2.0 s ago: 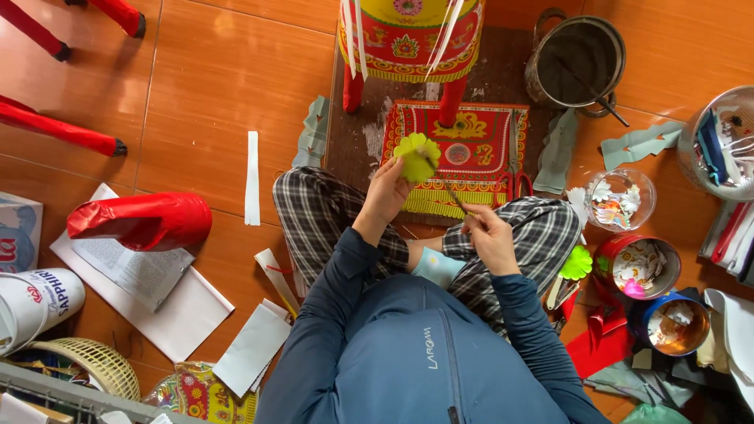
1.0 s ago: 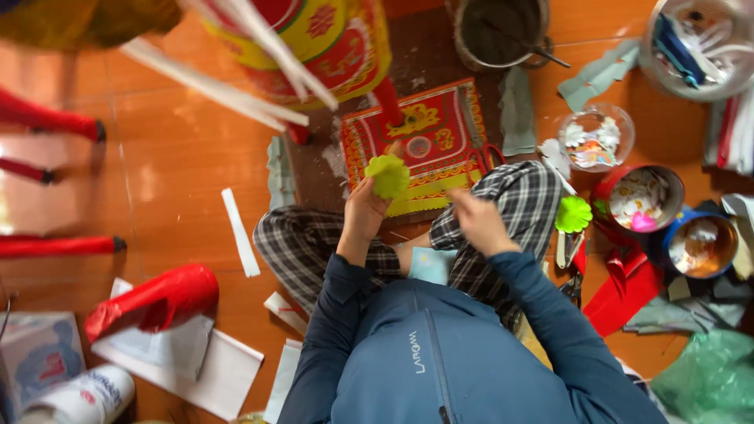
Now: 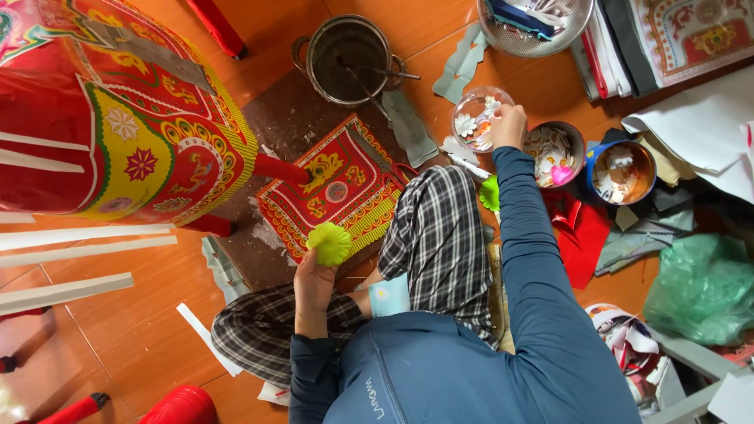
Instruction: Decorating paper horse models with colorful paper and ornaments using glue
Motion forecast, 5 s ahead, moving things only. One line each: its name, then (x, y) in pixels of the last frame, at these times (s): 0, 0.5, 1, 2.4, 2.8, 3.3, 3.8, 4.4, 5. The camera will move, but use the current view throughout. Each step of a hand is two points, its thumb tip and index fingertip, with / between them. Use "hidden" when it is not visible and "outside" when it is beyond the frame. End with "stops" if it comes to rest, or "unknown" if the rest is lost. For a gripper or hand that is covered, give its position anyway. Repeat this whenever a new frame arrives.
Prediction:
lime green paper flower: (329, 244) (332, 248) (333, 247) (340, 247) (335, 242) (336, 251) (333, 250) (330, 240) (308, 249)
glue brush: (363, 88) (363, 88) (363, 88) (363, 88) (363, 88) (363, 88) (363, 88) (363, 88) (349, 81)
small white paper flower: hidden hidden hidden (361, 207) (332, 270) (335, 251) (334, 252) (329, 238) hidden
left hand: (310, 252)/(318, 240) (314, 252)/(322, 240) (315, 251)/(324, 240) (322, 253)/(331, 242) (319, 254)/(328, 246) (323, 255)/(335, 243) (334, 253)/(333, 243) (338, 253)/(322, 238) (301, 250)/(300, 245)
right hand: (491, 119)/(496, 111) (461, 130)/(471, 125) (472, 119)/(475, 119) (355, 207)/(352, 185) (331, 266)/(331, 264) (329, 259)/(323, 228) (336, 251)/(334, 232) (334, 249)/(336, 240) (367, 109)/(362, 99)

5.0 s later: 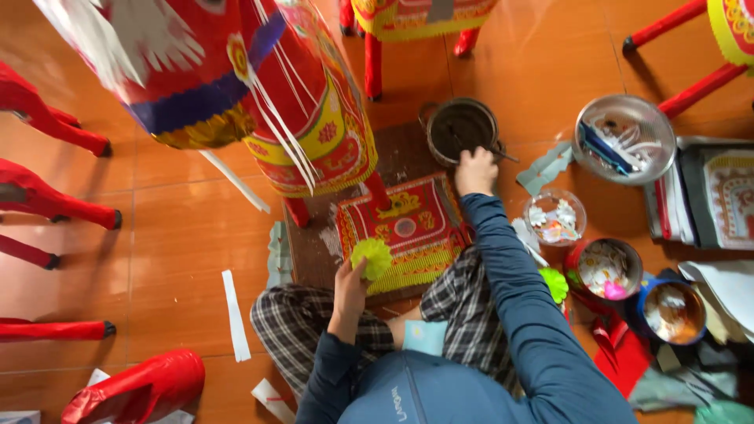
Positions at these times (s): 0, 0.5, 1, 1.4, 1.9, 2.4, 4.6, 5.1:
lime green paper flower: (371, 258) (369, 258) (357, 236) (372, 237) (371, 236) (373, 226) outside outside
glue brush: (457, 141) (442, 166) (437, 222) (396, 259) (395, 261) (451, 154) hidden hidden
left hand: (366, 255)/(365, 253) (357, 256)/(362, 252) (342, 238)/(351, 236) (352, 241)/(364, 237) (354, 241)/(366, 236) (351, 233)/(365, 223) outside outside
right hand: (461, 168)/(460, 159) (450, 194)/(451, 179) (447, 243)/(437, 229) (436, 278)/(422, 268) (434, 279)/(420, 269) (477, 190)/(474, 182) outside outside

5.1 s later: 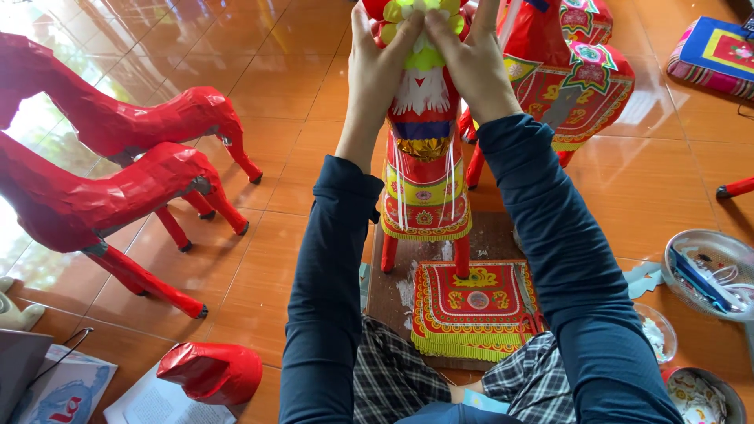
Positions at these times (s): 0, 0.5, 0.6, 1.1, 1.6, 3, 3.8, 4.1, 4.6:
lime green paper flower: (422, 40) (412, 38) (408, 40) (413, 37) (443, 65) hidden hidden hidden hidden
small white paper flower: (421, 14) (412, 18) (406, 20) (413, 25) (445, 46) hidden hidden hidden hidden
decorated red paper horse: (424, 165) (424, 165) (424, 165) (424, 165) (426, 171) (432, 85) stops
plain red paper horse: (100, 200) (100, 200) (100, 200) (100, 200) (100, 200) (100, 200) (100, 200) (100, 200) (125, 187)
left hand: (416, 21)/outside (394, 36)/outside (390, 47)/(361, 1) (365, 138)/(354, 119) (398, 255)/(383, 237) (425, 294)/(423, 295) (248, 284)/(221, 280) (111, 273)/(55, 283) (134, 162)/(98, 164)
right hand: (431, 18)/outside (451, 28)/outside (436, 63)/(434, 21) (495, 143)/(496, 123) (447, 255)/(449, 237) (417, 149)/(435, 127) (363, 406)/(368, 417) (363, 388)/(370, 418) (362, 382)/(373, 413)

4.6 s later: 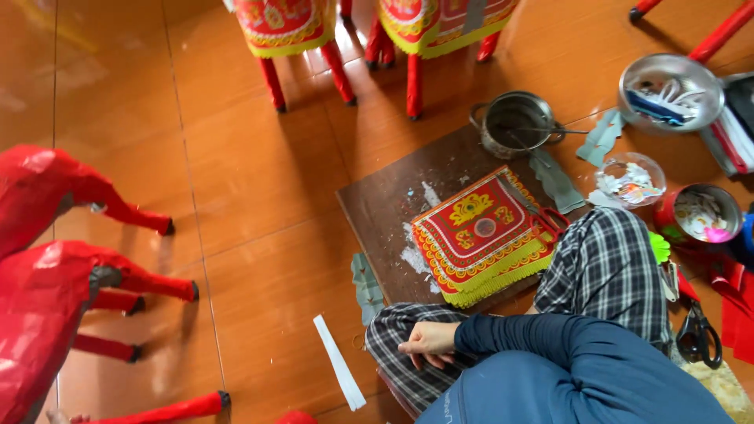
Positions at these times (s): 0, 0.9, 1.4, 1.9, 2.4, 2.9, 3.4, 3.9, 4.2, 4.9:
glue brush: hidden hidden hidden hidden hidden hidden hidden (501, 180) (488, 165) (389, 53)
plain red paper horse: (35, 324) (173, 176) (379, 137) (410, 144) (414, 148) (403, 138) (399, 139) (399, 139) (411, 131) (408, 113)
left hand: (24, 297)/outside (190, 266)/(181, 268) (366, 200)/(351, 196) (396, 214)/(376, 207) (393, 244)/(371, 230) (386, 241)/(353, 228) (375, 300)/(365, 292) (378, 296)/(367, 286) (402, 267)/(363, 253) (394, 252)/(376, 246)
right hand: (402, 350)/(425, 368) (414, 275)/(416, 261) (459, 193)/(472, 160) (463, 199)/(477, 182) (468, 195)/(479, 184) (498, 187)/(493, 179) (490, 140)/(497, 148) (504, 173)/(497, 173) (537, 157)/(533, 152) (468, 135)/(452, 110)

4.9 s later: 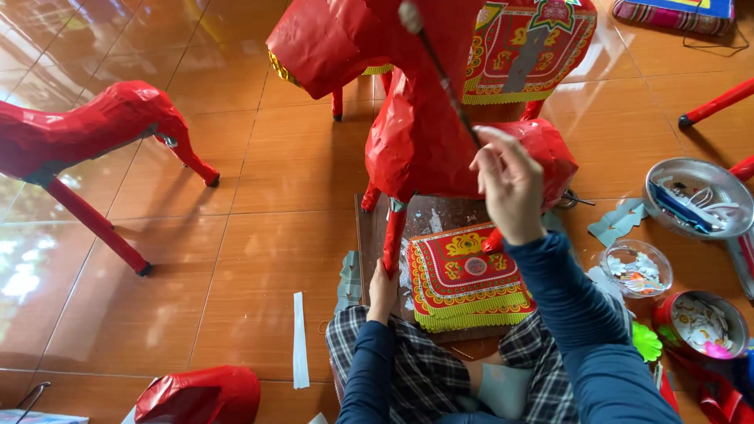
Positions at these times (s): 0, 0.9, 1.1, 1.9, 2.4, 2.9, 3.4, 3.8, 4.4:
glue brush: (442, 77) (535, 134) (452, 207) (567, 213) (492, 213) (463, 206) (582, 199) (564, 225) (557, 227)
plain red paper horse: (454, 153) (466, 156) (468, 155) (466, 158) (474, 155) (472, 151) (469, 152) (468, 160) (463, 182)
left hand: (403, 268)/(389, 258) (403, 268)/(387, 258) (405, 268)/(388, 260) (406, 269)/(384, 257) (408, 269)/(392, 260) (407, 267)/(391, 259) (406, 266)/(388, 257) (404, 275)/(380, 262) (418, 319)/(412, 314)
right hand: (484, 153)/(477, 131) (526, 169)/(519, 169) (475, 244)/(468, 243) (558, 245)/(558, 242) (484, 245)/(486, 242) (473, 236)/(467, 235) (577, 239)/(565, 234) (570, 243)/(567, 236) (570, 239)/(576, 242)

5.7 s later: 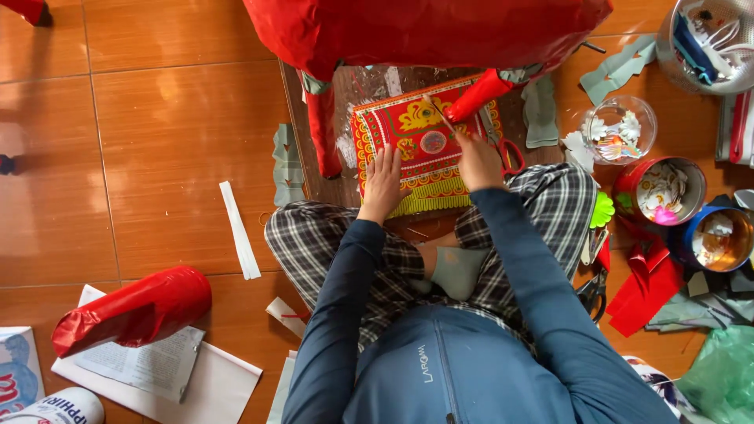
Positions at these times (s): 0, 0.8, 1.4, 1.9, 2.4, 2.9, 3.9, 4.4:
glue brush: (443, 117) (467, 93) (458, 180) (481, 181) (592, 32) (586, 50) stops
grey scalloped paper strip: (540, 112) (540, 112) (540, 112) (540, 112) (540, 112) (540, 112) (557, 127) (471, 173)
left hand: (409, 195)/(397, 149) (403, 200)/(390, 148) (397, 207)/(382, 151) (391, 185)/(385, 147) (403, 203)/(387, 149) (399, 198)/(389, 148) (402, 187)/(393, 150) (422, 164)/(430, 175)
right hand: (466, 159)/(455, 136) (488, 129)/(478, 99) (499, 192)/(480, 174) (513, 196)/(500, 181) (569, 70)/(570, 56) (497, 120)/(515, 114) (567, 132)/(569, 130) (449, 208)/(447, 204)

